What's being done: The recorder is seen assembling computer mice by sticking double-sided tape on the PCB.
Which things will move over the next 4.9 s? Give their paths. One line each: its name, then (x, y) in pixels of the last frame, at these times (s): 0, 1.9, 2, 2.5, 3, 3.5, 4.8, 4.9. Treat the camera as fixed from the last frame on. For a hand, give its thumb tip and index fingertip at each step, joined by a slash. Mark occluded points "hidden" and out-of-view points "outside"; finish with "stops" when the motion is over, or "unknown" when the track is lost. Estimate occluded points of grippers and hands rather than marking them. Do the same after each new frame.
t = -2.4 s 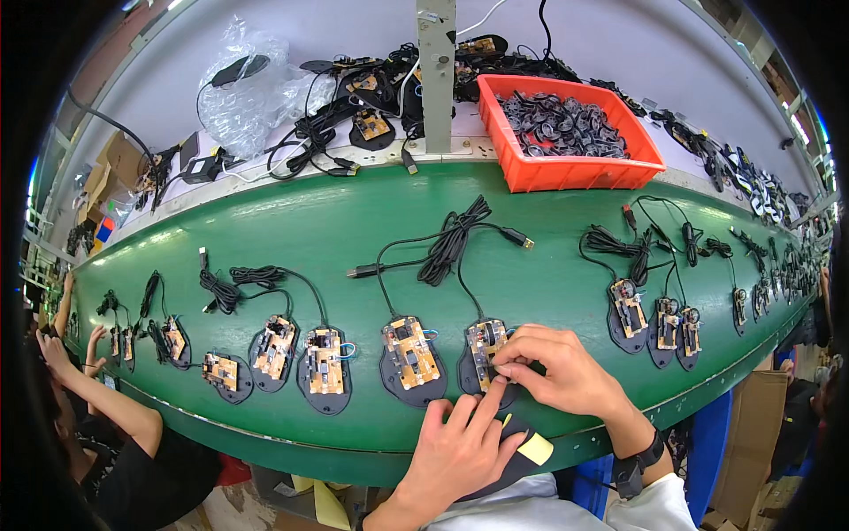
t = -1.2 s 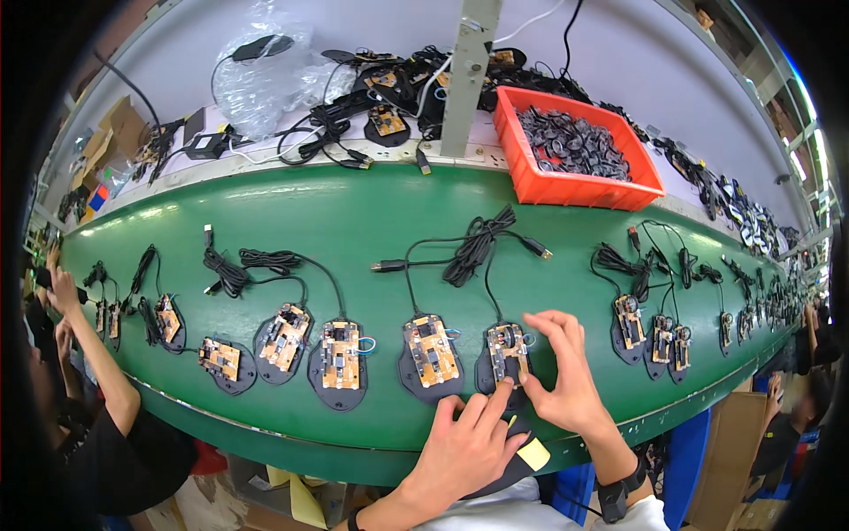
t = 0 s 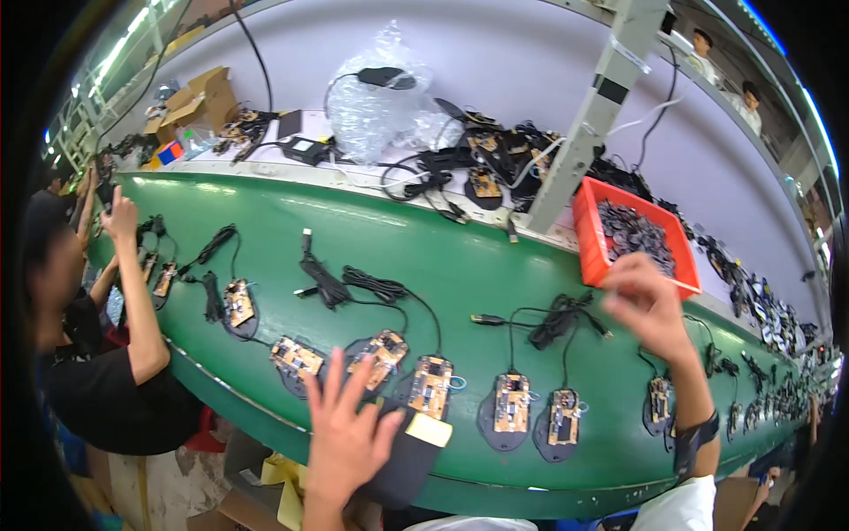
black tape sheet with yellow backing: (405, 454) (454, 489) (463, 487) (399, 465) (407, 457) (457, 486) stops
wired mouse base with circuit board: (508, 409) (525, 417) (529, 419) (533, 419) (527, 415) (513, 410) (549, 404) (549, 404)
wired mouse base with circuit board: (427, 389) (446, 388) (453, 386) (462, 385) stops
wired mouse base with circuit board: (377, 360) (377, 360) (377, 360) (382, 378) (375, 368) (403, 392) stops
gray scroll wheel: hidden (537, 389) (541, 389) (545, 390) (542, 389) hidden (581, 386) (581, 386)
left hand: (395, 419)/(369, 426) (454, 475)/(425, 465) (460, 463)/(434, 456) (382, 438)/(358, 440) (397, 422)/(381, 420) (451, 458)/(431, 448) (463, 454)/(445, 458) (458, 454)/(440, 461)
right hand: (608, 301)/(606, 288) (541, 409)/(540, 395) (545, 410)/(544, 396) (551, 409)/(549, 395) (534, 410)/(536, 383) (508, 400)/(508, 373) (478, 478)/(480, 450) (474, 474)/(483, 454)

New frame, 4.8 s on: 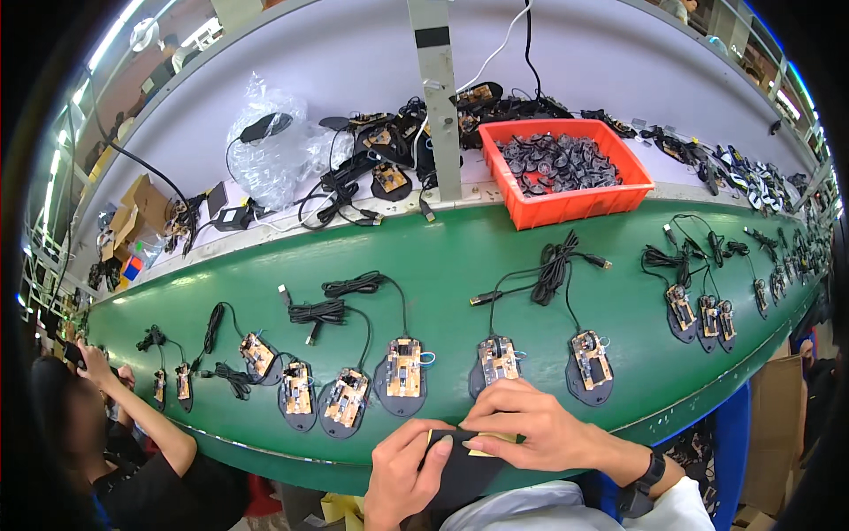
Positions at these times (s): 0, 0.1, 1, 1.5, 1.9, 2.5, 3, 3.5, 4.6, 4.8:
black tape sheet with yellow backing: (464, 465) (461, 469) (522, 474) (526, 468) (531, 467) (535, 466) (537, 468) (537, 467) (556, 456) (552, 460)
wired mouse base with circuit board: (497, 366) (497, 366) (497, 366) (497, 366) (516, 364) (521, 368) (521, 369) (525, 368) (539, 361) (537, 364)
small black tape piece: hidden hidden (516, 381) (538, 336) (527, 371) (540, 364) (530, 381) (529, 381) hidden hidden
left hand: (450, 437)/(437, 445) (444, 438)/(434, 449) (524, 450)/(501, 452) (528, 443)/(499, 445) (530, 439)/(504, 441) (533, 438)/(505, 442) (538, 441)/(514, 440) (542, 435)/(515, 436) (560, 427)/(531, 427) (558, 434)/(530, 431)
right hand: (472, 456)/(464, 429) (468, 453)/(466, 433) (523, 381)/(519, 371) (543, 377)/(543, 340) (533, 397)/(534, 367) (545, 392)/(550, 361) (535, 382)/(532, 371) (537, 382)/(534, 371) (560, 368)/(565, 321) (562, 389)/(558, 339)

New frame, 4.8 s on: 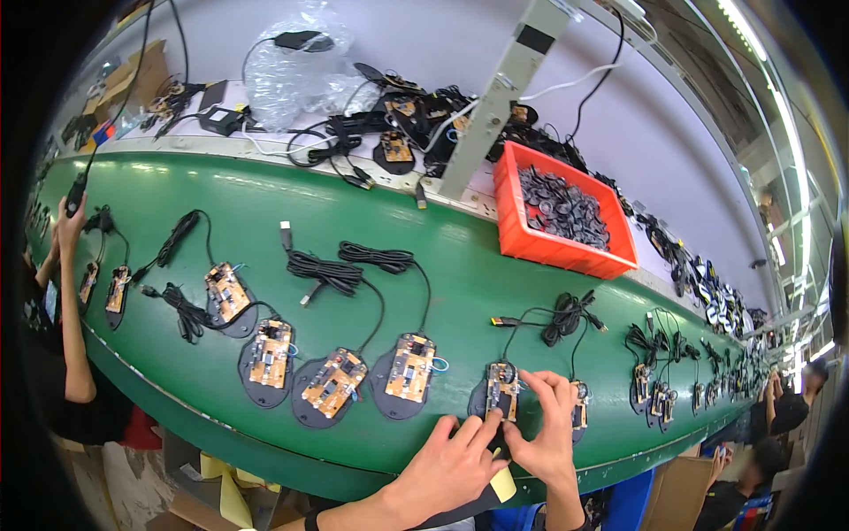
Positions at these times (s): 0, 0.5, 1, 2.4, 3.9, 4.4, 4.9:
black tape sheet with yellow backing: (487, 491) (375, 469) (345, 458) (315, 413) (257, 428) (343, 447) (409, 478)
wired mouse base with circuit board: (497, 394) (560, 399) stops
wired mouse base with circuit board: (330, 386) (328, 372) (279, 415) (279, 415) (317, 380) (292, 338) (278, 340)
wired mouse base with circuit board: (268, 361) (268, 361) (271, 358) hidden (216, 332) (216, 350) (216, 350)
wired mouse base with circuit board: (229, 297) (229, 297) (229, 297) (161, 247) (185, 326) stops
left hand: (498, 467)/(470, 458) (368, 441)/(339, 439) (339, 422)/(313, 422) (314, 338)/(304, 344) (237, 381)/(233, 379) (323, 412)/(313, 402) (400, 458)/(386, 445)
right hand: (510, 424)/(523, 375) (492, 407)/(505, 359) (312, 336)/(278, 304) (148, 200)/(175, 192) (335, 409)/(326, 359) (421, 383)/(420, 343) (534, 219)/(540, 213)

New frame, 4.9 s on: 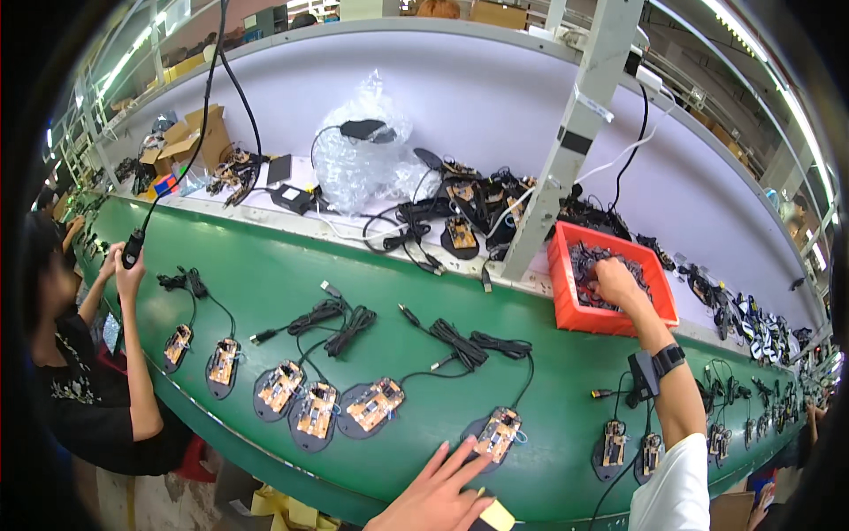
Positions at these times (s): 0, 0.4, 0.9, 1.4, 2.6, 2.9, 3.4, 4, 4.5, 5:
black tape sheet with yellow backing: (488, 516) outside (484, 530) (480, 528) (414, 514) outside outside outside outside outside
wired mouse base with circuit board: (494, 438) (493, 455) (502, 466) (498, 464) (474, 453) (474, 453) (480, 449) stops
gray scroll wheel: hidden (586, 319) (512, 440) (505, 436) (495, 434) stops
small black tape piece: hidden hidden hidden hidden (430, 514) (479, 460) (473, 468) (475, 466) stops
left hand: (482, 501)/(470, 491) (486, 523)/(471, 511) (487, 506)/(460, 503) (481, 507)/(458, 505) (393, 488)/(387, 498) (454, 530)/(446, 526) (456, 518)/(442, 513) (456, 517)/(441, 512) (451, 521)/(440, 515) (449, 523)/(435, 519)
right hand: (591, 286)/(596, 280) (588, 321)/(587, 320) (514, 454)/(513, 438) (508, 454)/(503, 433) (446, 520)/(445, 513) (490, 462)/(493, 453) (482, 471)/(485, 463) (483, 474)/(485, 464) (490, 468)/(530, 427) (482, 470)/(514, 426)

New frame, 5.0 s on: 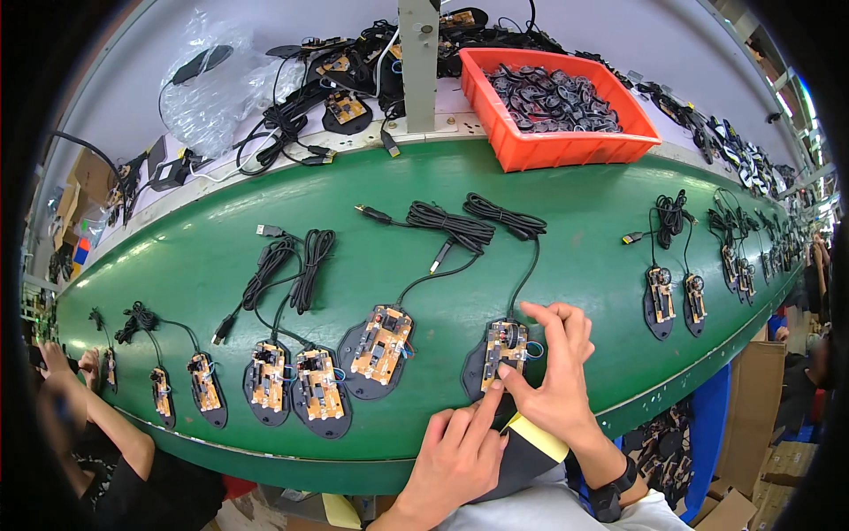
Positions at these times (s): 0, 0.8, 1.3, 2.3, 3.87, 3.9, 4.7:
black tape sheet with yellow backing: (528, 454) (531, 455) (385, 438) (432, 473) (333, 497) (330, 495) (315, 495)
wired mouse base with circuit board: (499, 358) (492, 370) (605, 325) stops
wired mouse base with circuit board: (377, 349) (377, 349) (373, 354) (417, 378) stops
wired mouse base with circuit board: (320, 392) (320, 392) (305, 375) (312, 384) stops
left hand: (498, 441)/(481, 444) (506, 446)/(486, 444) (343, 423)/(336, 426) (416, 480)/(396, 477) (336, 500)/(303, 488) (337, 501)/(309, 499) (322, 484)/(311, 483)
right hand: (508, 370)/(526, 308) (523, 359)/(538, 312) (409, 368)/(396, 322) (442, 408)/(447, 387) (368, 500)/(348, 473) (368, 501)/(347, 473) (365, 487)/(350, 479)

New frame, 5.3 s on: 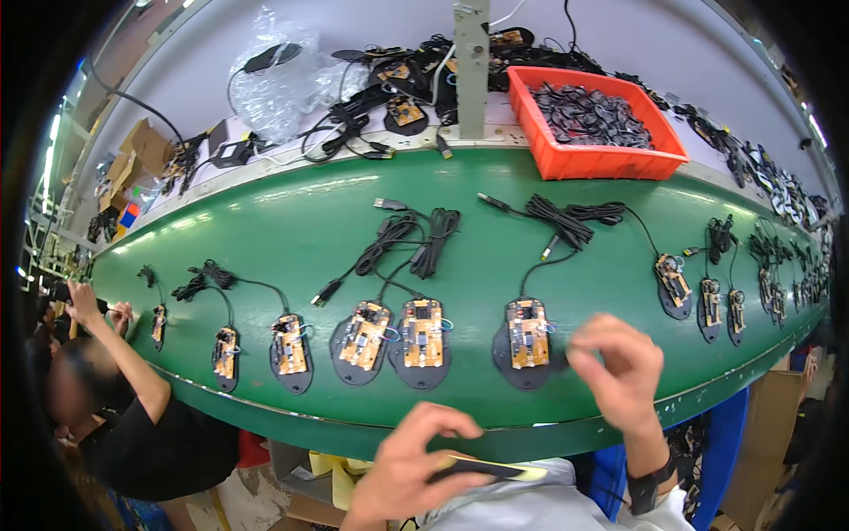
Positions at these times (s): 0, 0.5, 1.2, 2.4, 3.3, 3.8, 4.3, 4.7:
black tape sheet with yellow backing: (488, 470) (540, 438) (540, 437) (532, 436) (535, 442) (538, 445) (540, 445) (531, 448)
wired mouse base with circuit board: (525, 341) (522, 341) (525, 340) (542, 353) (539, 349) (541, 354) stops
small black tape piece: (560, 358) (532, 354) (530, 350) (546, 360) hidden hidden hidden hidden
left hand: (485, 480)/(461, 460) (546, 435)/(509, 422) (547, 431)/(509, 416) (527, 446)/(513, 419) (544, 436)/(511, 416) (547, 438)/(513, 420) (548, 441)/(518, 421) (532, 448)/(503, 430)
right hand: (565, 358)/(570, 343) (539, 355)/(533, 339) (540, 351)/(538, 325) (574, 121)/(571, 108) (551, 343)/(568, 336) (550, 344)/(550, 319) (555, 350)/(555, 321) (548, 339)/(548, 288)

